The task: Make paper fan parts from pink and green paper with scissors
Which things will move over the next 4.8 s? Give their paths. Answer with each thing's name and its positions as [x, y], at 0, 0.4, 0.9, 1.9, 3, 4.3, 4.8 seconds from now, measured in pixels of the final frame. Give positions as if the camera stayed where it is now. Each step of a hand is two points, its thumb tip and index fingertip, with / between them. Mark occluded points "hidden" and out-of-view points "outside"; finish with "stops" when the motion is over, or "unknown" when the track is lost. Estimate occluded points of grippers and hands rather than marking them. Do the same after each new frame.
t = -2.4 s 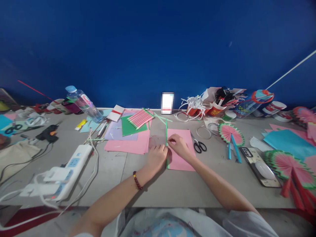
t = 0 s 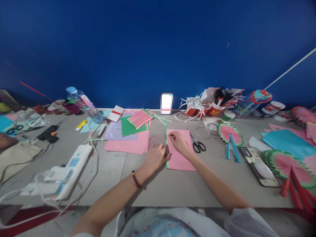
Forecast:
pink paper sheet: [181, 150] [181, 150] [181, 151] [178, 152] [178, 154] [169, 159] [169, 159]
pale green paper strip: [160, 119] [160, 119] [160, 119] [159, 120] [167, 124] [174, 152] [172, 154]
left hand: [170, 154]/[167, 149] [170, 154]/[167, 153] [170, 156]/[167, 153] [173, 163]/[181, 160] [177, 169]/[179, 160] [175, 153]/[173, 157] [175, 155]/[173, 157]
right hand: [171, 136]/[169, 138] [171, 137]/[169, 138] [171, 137]/[168, 138] [161, 119]/[160, 118] [162, 114]/[162, 113] [179, 150]/[180, 145] [175, 154]/[173, 155]

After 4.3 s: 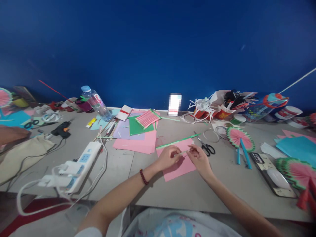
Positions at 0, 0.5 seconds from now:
right hand: [188, 152]/[188, 147] [183, 155]/[182, 157]

